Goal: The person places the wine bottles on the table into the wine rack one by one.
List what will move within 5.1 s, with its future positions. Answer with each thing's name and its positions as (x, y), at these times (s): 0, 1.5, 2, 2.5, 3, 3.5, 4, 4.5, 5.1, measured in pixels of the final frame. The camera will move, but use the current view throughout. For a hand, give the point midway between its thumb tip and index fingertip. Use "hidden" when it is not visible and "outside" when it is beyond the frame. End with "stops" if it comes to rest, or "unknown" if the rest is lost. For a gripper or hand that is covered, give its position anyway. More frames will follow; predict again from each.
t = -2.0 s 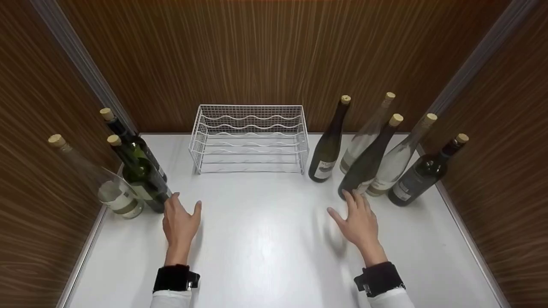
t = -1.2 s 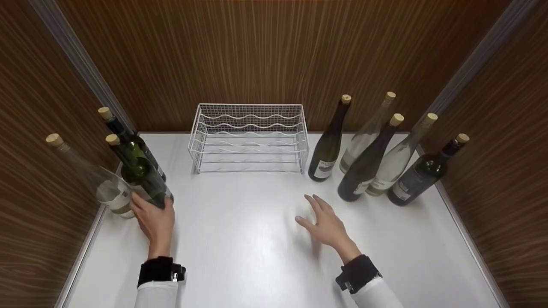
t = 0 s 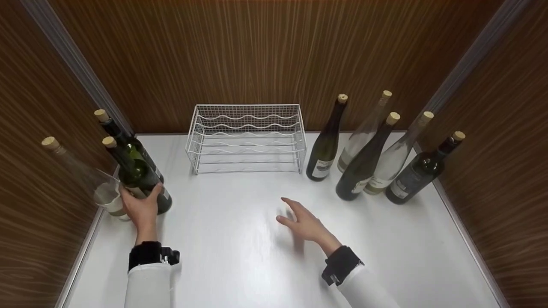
green wine bottle with cream and grey label: (140, 181) (206, 187) (227, 198) (237, 206) (246, 205) (251, 200) (261, 198) (277, 192) (289, 184)
left hand: (147, 178) (210, 186) (231, 196) (245, 204) (252, 199) (256, 196) (261, 199) stops
right hand: (284, 205) (281, 204) (281, 195) (279, 216) (281, 226) (284, 225) (288, 227) (296, 223) (300, 215)

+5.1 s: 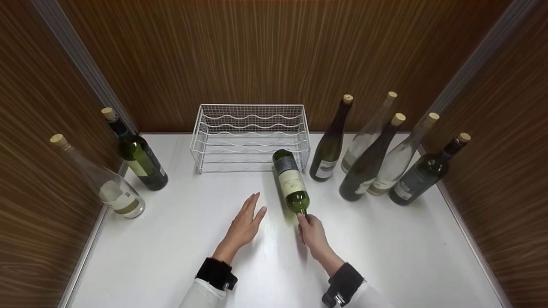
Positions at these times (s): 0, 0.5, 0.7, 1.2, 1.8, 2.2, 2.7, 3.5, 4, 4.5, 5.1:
green wine bottle with cream and grey label: (292, 184) (294, 175) (293, 171) (293, 164) (291, 160) (291, 157) (291, 156) stops
left hand: (267, 197) (267, 198) (268, 198) (271, 198) (270, 199) (271, 201) (272, 201) (272, 202) (275, 202) (278, 202) (281, 204)
right hand: (303, 216) (302, 204) (302, 200) (300, 192) (294, 189) (295, 187) (295, 182) (296, 178) (301, 178) (303, 181) (315, 187)

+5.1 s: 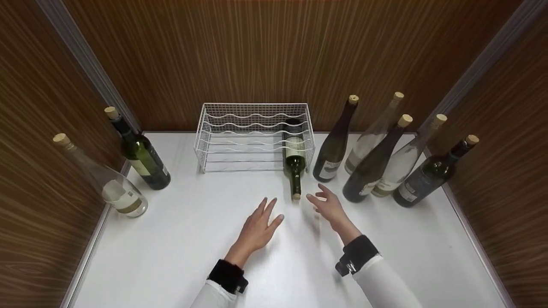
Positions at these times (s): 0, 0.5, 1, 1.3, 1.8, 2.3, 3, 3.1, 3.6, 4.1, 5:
tall tapered olive-green wine bottle: (372, 168) (372, 168) (372, 168) (372, 168) (372, 168) (372, 167) (371, 167) (371, 167) (366, 167) (348, 174) (329, 189)
right hand: (318, 188) (338, 188) (365, 190) (372, 184) (375, 174) (374, 169) (372, 167) (371, 167) (365, 169) (352, 177) (333, 189)

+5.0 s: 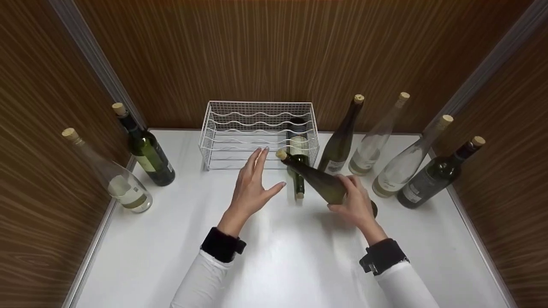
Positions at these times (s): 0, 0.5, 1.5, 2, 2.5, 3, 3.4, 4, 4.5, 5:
tall tapered olive-green wine bottle: (332, 188) (325, 200) (323, 204) (316, 208) (293, 201) (260, 195) (255, 191) (244, 183) (243, 178) (256, 178)
left hand: (280, 164) (288, 183) (289, 217) (281, 221) (260, 218) (231, 217) (228, 217) (232, 215) (237, 215) (250, 216)
right hand: (336, 188) (328, 196) (324, 201) (318, 204) (313, 202) (320, 202) (316, 205) (315, 206) (309, 204) (304, 205)

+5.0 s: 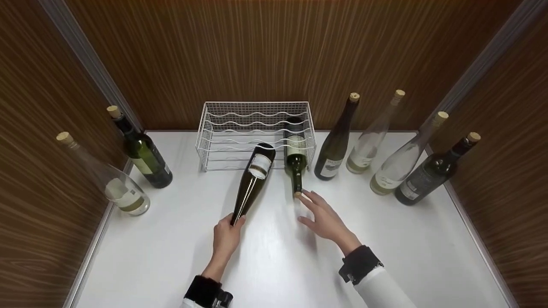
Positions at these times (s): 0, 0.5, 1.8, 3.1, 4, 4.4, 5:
tall tapered olive-green wine bottle: (254, 178) (262, 170) (268, 159) (269, 152) stops
left hand: (249, 217) (260, 208) (275, 189) (278, 182) (275, 182) (277, 182) (273, 178)

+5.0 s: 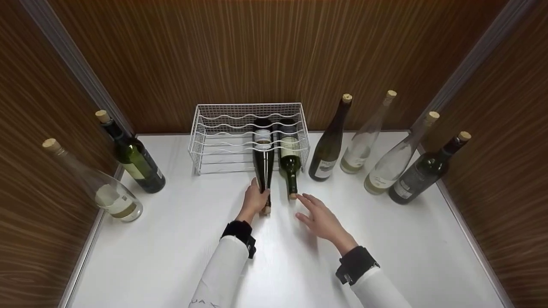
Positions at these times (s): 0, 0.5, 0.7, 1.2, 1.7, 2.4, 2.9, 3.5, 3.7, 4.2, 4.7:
left hand: (268, 180) (267, 183) (268, 183) (272, 183) (277, 193) (291, 199) (295, 201) (296, 203) (297, 203) (306, 206) (308, 205)
right hand: (301, 202) (301, 203) (304, 202) (313, 201) (326, 200) (379, 187) (423, 180) (432, 170) (429, 170) (427, 171) (427, 176)

